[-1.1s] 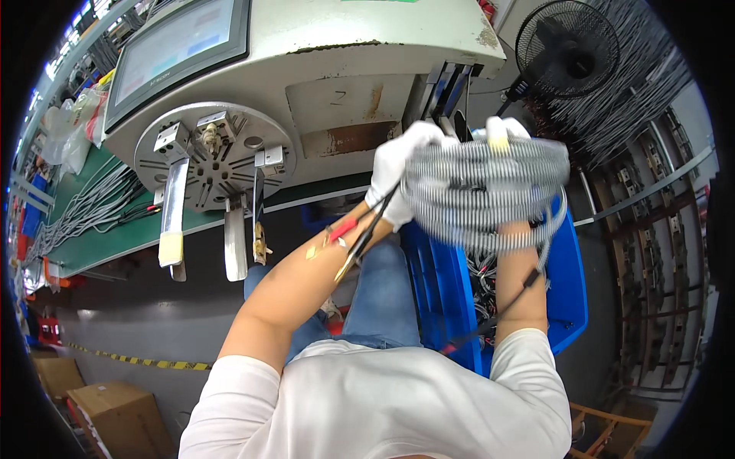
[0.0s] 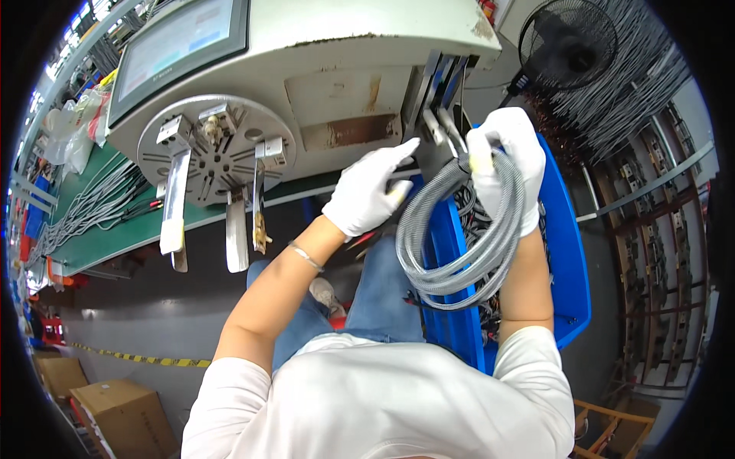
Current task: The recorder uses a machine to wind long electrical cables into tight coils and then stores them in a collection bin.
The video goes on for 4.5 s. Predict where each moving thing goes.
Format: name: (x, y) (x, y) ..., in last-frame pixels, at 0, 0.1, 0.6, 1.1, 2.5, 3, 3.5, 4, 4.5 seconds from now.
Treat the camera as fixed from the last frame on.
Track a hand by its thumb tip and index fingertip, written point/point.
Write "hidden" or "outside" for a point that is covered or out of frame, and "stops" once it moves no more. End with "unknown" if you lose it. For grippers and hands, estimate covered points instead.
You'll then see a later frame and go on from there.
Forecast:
coiled grey braided cable: (459, 229) (451, 247) (401, 251) (385, 259) (384, 241) (440, 214) (506, 155) (498, 128) (482, 109)
left hand: (412, 180)/(412, 148) (407, 200)/(403, 158) (383, 266)/(379, 209) (374, 273)/(368, 253) (381, 268)/(371, 279) (419, 228)/(412, 205) (502, 216)/(478, 173) (487, 141)/(478, 145) (472, 141)/(467, 144)
right hand: (476, 132)/(475, 117) (450, 165)/(455, 147) (429, 235)/(424, 218) (393, 251)/(399, 242) (402, 223)/(407, 216) (436, 192)/(426, 172) (532, 138)/(502, 133) (496, 134)/(490, 128) (495, 114)/(489, 129)

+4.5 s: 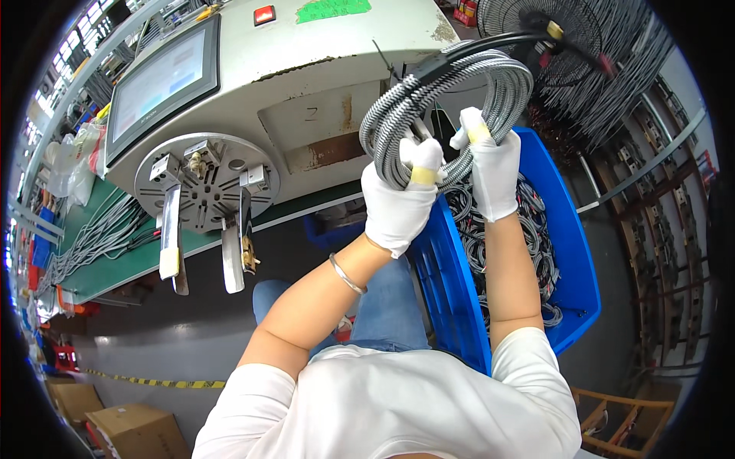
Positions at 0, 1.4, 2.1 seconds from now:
coiled grey braided cable: (446, 112) (436, 105) (416, 302)
left hand: (437, 146)/(433, 150) (402, 111)/(393, 108) (442, 269)/(437, 290)
right hand: (461, 115)/(457, 130) (430, 97)/(431, 96) (453, 309)/(452, 307)

